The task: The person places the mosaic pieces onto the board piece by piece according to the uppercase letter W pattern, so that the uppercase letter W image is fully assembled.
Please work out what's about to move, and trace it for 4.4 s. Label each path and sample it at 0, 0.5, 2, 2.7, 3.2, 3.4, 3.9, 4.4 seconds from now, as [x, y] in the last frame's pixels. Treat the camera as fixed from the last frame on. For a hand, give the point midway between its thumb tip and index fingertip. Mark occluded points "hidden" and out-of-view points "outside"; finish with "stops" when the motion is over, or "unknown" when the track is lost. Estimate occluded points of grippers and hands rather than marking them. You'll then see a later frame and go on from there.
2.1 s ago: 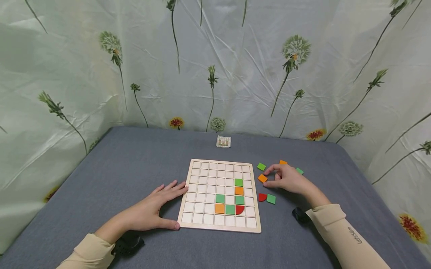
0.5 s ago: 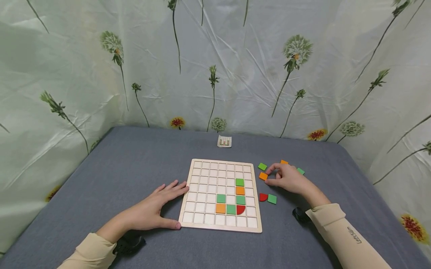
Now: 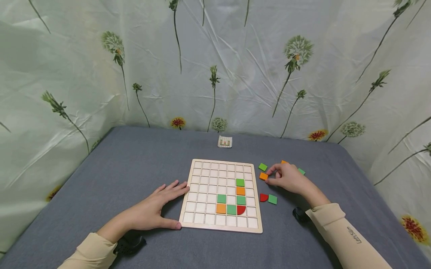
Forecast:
orange square tile: [264, 176] [259, 175] [224, 188] stops
right hand: [265, 180] [261, 178] [225, 192] [224, 193] [224, 193] [224, 193] [232, 186] [252, 180]

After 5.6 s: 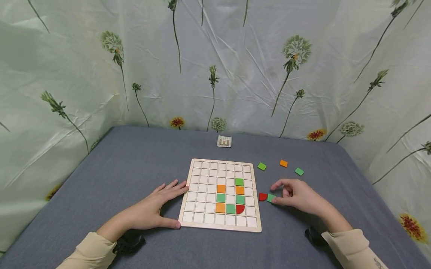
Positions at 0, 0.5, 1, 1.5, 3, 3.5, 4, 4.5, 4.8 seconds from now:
green square tile: [271, 198] [271, 198] [271, 198] [272, 198] [243, 192] [222, 199] [212, 204] stops
right hand: [270, 198] [270, 200] [271, 202] [272, 202] [243, 196] [222, 203] [213, 209] stops

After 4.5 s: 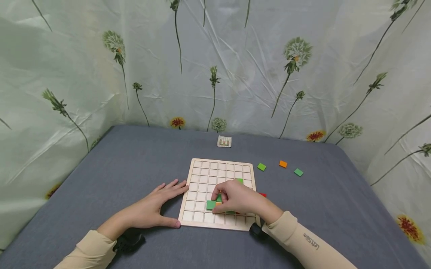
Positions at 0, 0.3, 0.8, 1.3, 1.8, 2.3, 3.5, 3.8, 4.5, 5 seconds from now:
right hand: [211, 210] [210, 210] [210, 211] [210, 211] [210, 211] [220, 205] [262, 198] stops

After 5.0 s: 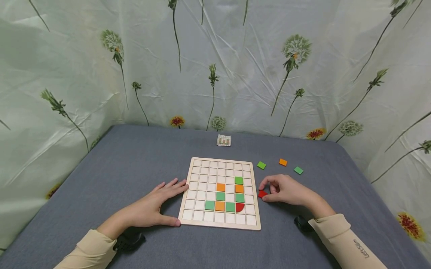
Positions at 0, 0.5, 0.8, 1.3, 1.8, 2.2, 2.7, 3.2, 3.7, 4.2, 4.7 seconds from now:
red quarter-circle tile: [262, 194] [267, 190] [269, 192] [269, 192] [266, 191] [260, 189] [244, 189] [226, 192] [212, 197] [202, 202] [199, 203]
right hand: [260, 197] [266, 194] [269, 197] [270, 196] [267, 195] [260, 193] [245, 194] [226, 199] [211, 203] [201, 208] [200, 209]

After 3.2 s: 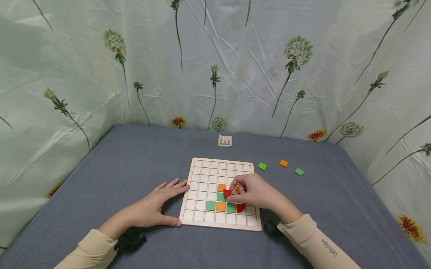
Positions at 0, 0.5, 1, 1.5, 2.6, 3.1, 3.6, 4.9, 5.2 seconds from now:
red quarter-circle tile: [228, 193] [213, 197] [203, 202] stops
right hand: [227, 199] [213, 203] [202, 208] [201, 209] [201, 209] [205, 204] [228, 187] [297, 170] [297, 172]

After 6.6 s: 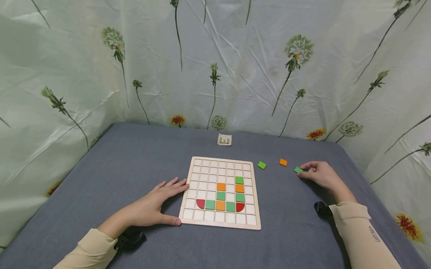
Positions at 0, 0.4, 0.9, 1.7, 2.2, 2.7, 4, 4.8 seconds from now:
green square tile: [298, 170] [296, 170] [283, 166] [251, 170] [230, 174] [213, 181] [202, 194] [201, 194]
right hand: [298, 173] [296, 173] [283, 168] [250, 173] [229, 178] [211, 185] [200, 197] [202, 194]

